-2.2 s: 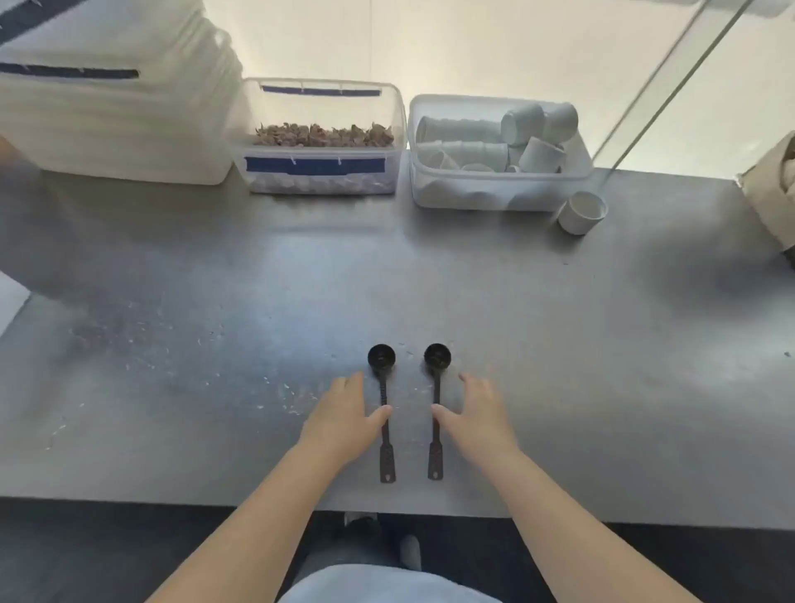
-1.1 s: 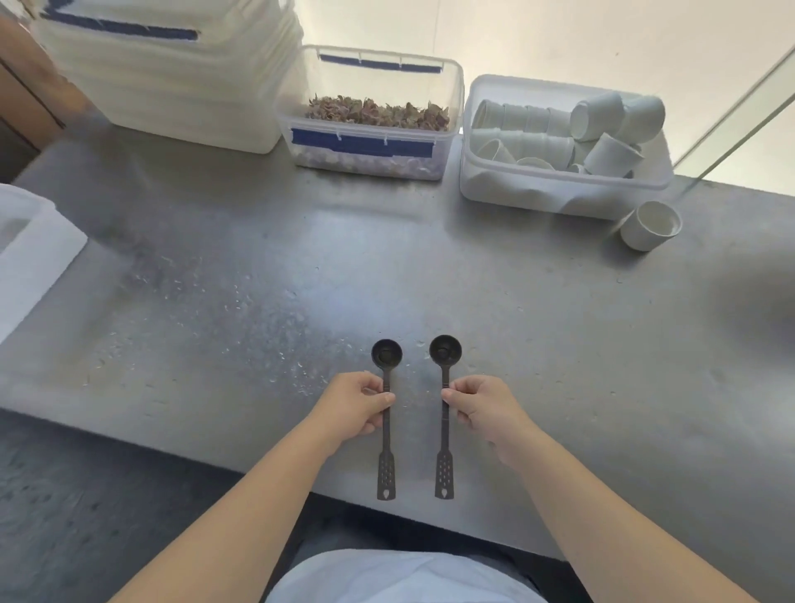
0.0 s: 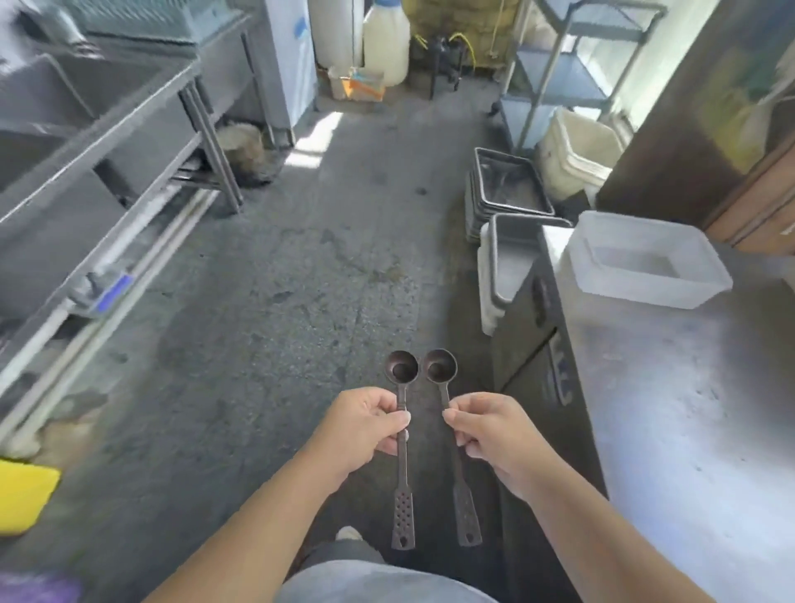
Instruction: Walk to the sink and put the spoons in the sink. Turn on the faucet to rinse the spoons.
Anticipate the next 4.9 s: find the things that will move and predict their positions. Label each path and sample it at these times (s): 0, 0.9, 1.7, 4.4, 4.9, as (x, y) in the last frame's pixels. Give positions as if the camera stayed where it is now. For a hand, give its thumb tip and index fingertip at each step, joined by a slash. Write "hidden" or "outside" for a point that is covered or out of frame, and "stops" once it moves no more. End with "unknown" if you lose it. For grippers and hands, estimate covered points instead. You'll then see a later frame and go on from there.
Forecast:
dark brown long-handled measuring spoon: (402, 449) (124, 256) outside outside outside
dark brown long-handled measuring spoon: (453, 446) (163, 241) (2, 152) outside outside
left hand: (406, 420)/(405, 424) (107, 234)/(105, 233) outside outside outside
right hand: (442, 414)/(449, 429) (138, 226)/(135, 221) outside outside outside

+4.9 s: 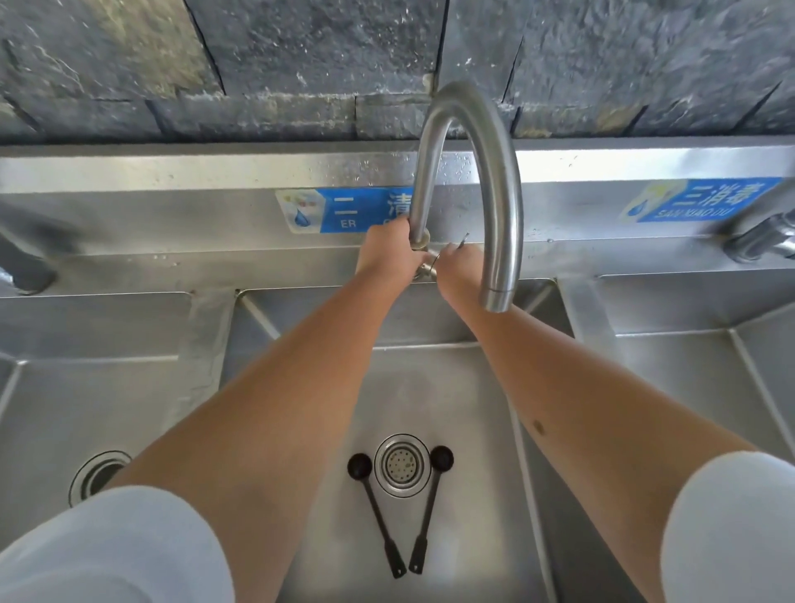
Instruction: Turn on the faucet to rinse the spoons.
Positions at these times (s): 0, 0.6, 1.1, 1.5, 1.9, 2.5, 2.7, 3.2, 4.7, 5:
dark brown long-handled measuring spoon: (430, 509) (430, 509) (430, 509) (430, 509) (434, 506) (461, 546) (475, 572) (500, 581) (478, 457) (486, 411)
left hand: (429, 258)/(421, 240) (427, 254)/(419, 240) (427, 258)/(407, 247) (428, 442)/(432, 440) (434, 491)/(434, 485) (444, 506)/(454, 503) (462, 486)/(472, 475) (460, 466)/(471, 452) (451, 392)/(464, 386) (449, 344)/(464, 328)
right hand: (450, 254)/(447, 263) (454, 253)/(450, 261) (447, 258)/(444, 270) (428, 416)/(426, 431) (440, 491)/(437, 501) (457, 517)/(450, 528) (467, 529)/(452, 534) (476, 547)/(456, 534) (451, 408)/(438, 425) (467, 370)/(444, 386)

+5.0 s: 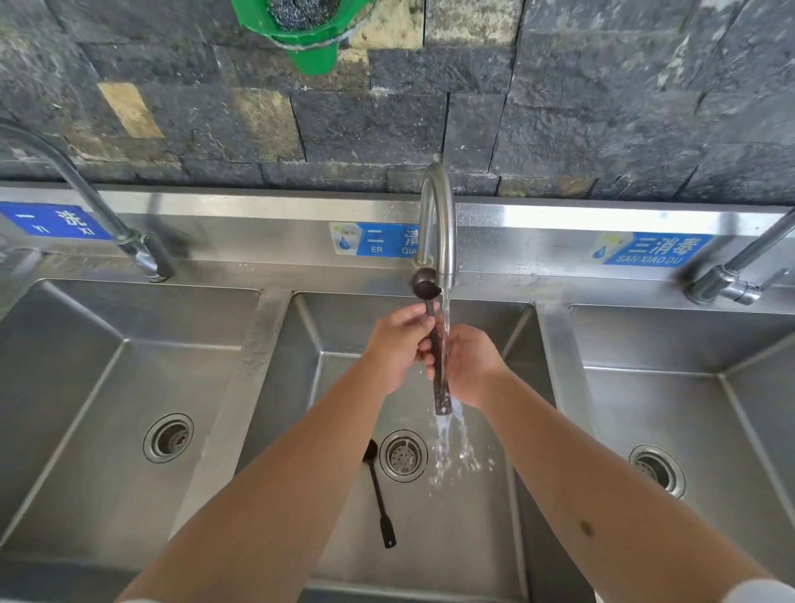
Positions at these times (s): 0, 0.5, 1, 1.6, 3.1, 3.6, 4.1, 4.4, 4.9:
dark brown long-handled measuring spoon: (435, 342) (454, 430) (458, 448) (432, 323) (548, 494) (711, 497) (651, 547) (650, 544) (650, 525)
left hand: (431, 324)/(442, 314) (445, 399)/(454, 394) (446, 400)/(450, 383) (429, 315)/(441, 302) (537, 466)/(545, 466) (703, 473)/(710, 465) (663, 536)/(669, 537) (660, 529)/(654, 525) (634, 419)/(628, 391)
right hand: (438, 336)/(422, 345) (452, 423)/(434, 412) (455, 469)/(447, 455) (432, 336)/(420, 337) (558, 513)/(542, 494) (707, 503)/(710, 501) (667, 545)/(661, 538) (665, 540)/(661, 545) (627, 433)/(627, 394)

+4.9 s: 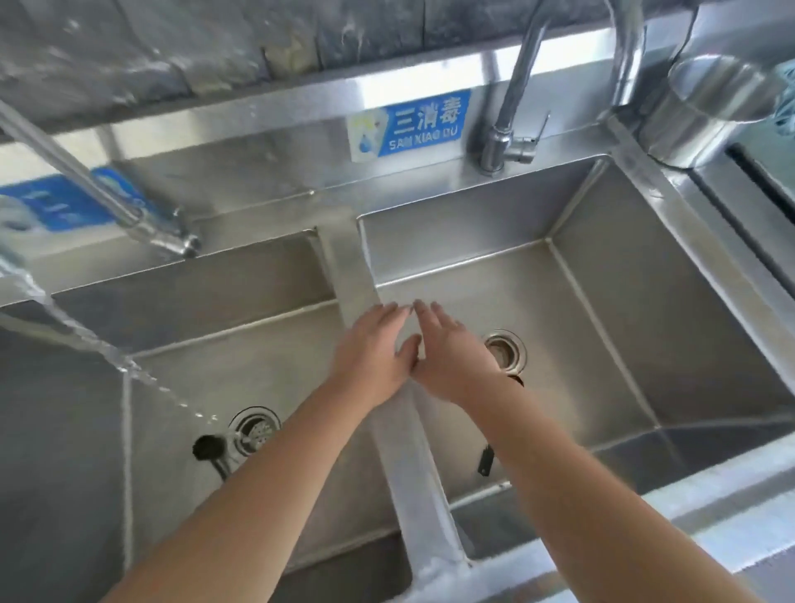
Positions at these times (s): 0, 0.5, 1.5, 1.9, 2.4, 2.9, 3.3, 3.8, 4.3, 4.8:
dark brown long-handled measuring spoon: (229, 477) (223, 488) (269, 504) (288, 478) (294, 470) (275, 461) (242, 415) (177, 347) (193, 350) (269, 461)
left hand: (413, 336)/(409, 304) (181, 472)/(186, 454) (218, 477)/(221, 442) (228, 451)/(236, 431) (231, 427)/(233, 409) (212, 411)/(235, 418) (192, 390)/(206, 379) (119, 323)/(129, 313) (134, 326)/(138, 313) (204, 428)/(207, 411)
right hand: (415, 350)/(417, 305) (201, 483)/(214, 463) (223, 493)/(211, 494) (227, 474)/(218, 478) (236, 459)/(222, 469) (220, 445)/(198, 450) (184, 404)/(168, 404) (111, 330)/(92, 354) (126, 370)/(105, 356) (225, 485)/(214, 485)

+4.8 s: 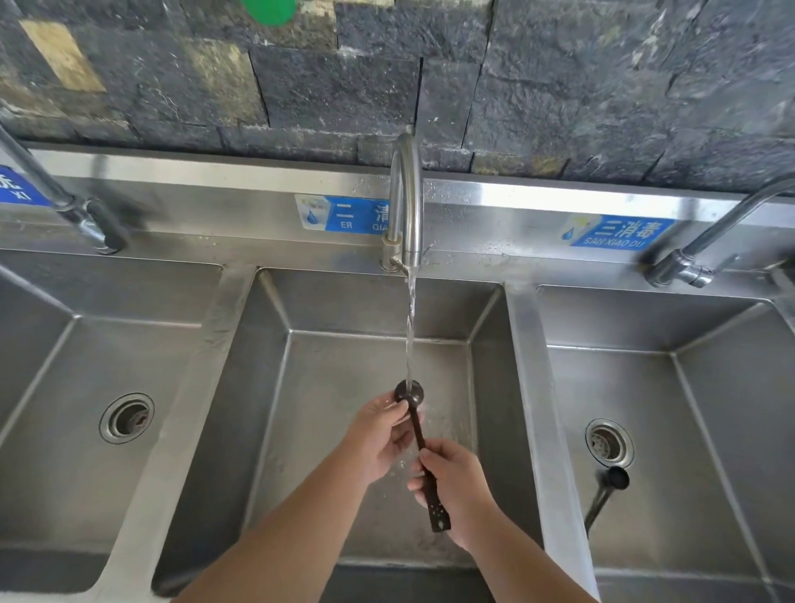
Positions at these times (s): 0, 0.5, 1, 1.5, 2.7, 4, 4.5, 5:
dark brown long-handled measuring spoon: (424, 455) (406, 371) (400, 307) (429, 456) (628, 463) (576, 467) stops
left hand: (409, 407)/(416, 396) (405, 357)/(414, 356) (399, 309)/(412, 302) (429, 447)/(436, 449) (618, 449)/(616, 443) (625, 415)/(607, 410) (425, 380)/(400, 355) (397, 303)/(371, 277)
right hand: (422, 458)/(413, 454) (402, 378)/(394, 366) (395, 314)/(388, 311) (430, 466)/(412, 449) (625, 462)/(631, 462) (616, 430)/(609, 411) (416, 402)/(425, 366) (387, 320)/(399, 315)

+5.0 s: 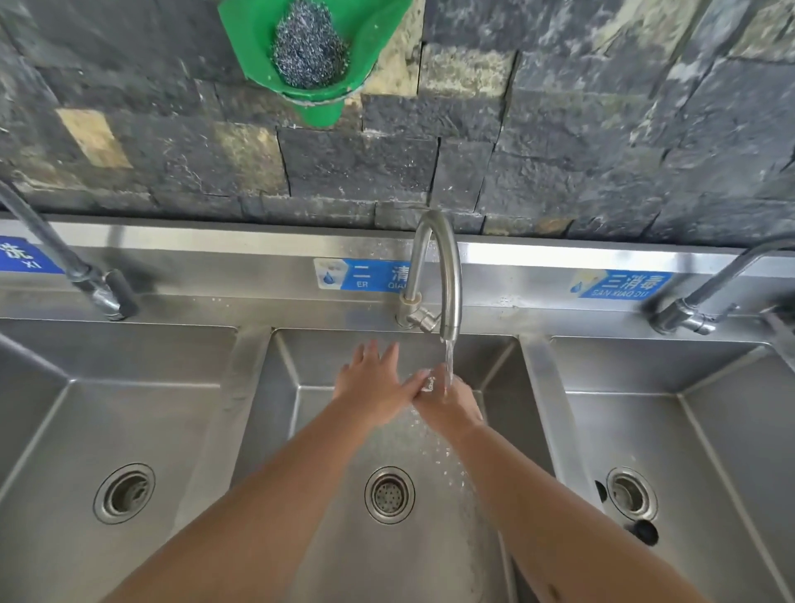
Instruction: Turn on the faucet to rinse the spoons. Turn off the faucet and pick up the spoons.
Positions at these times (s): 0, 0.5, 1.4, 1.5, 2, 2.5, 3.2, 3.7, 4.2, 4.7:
dark brown long-handled measuring spoon: (604, 500) (604, 500) (604, 500) (604, 500) (604, 500) (604, 500) (604, 500) (604, 500) (609, 528) (678, 524)
dark brown long-handled measuring spoon: (637, 538) (637, 538) (637, 538) (637, 538) (637, 538) (637, 538) (637, 538) (637, 538) (629, 562) (745, 549)
left hand: (426, 369)/(393, 339) (429, 322)/(425, 294) (431, 448)/(414, 362) (427, 493)/(412, 398) outside/(429, 521) outside/(580, 542) outside/(696, 548) (658, 562)/(628, 543) (604, 536)/(600, 532) (672, 534)/(681, 528)
right hand: (415, 385)/(424, 377) (435, 322)/(436, 320) (410, 425)/(409, 437) (401, 471)/(405, 481) outside outside (734, 601)/(710, 583) (669, 577)/(656, 572) (628, 556)/(624, 557) (731, 525)/(727, 533)

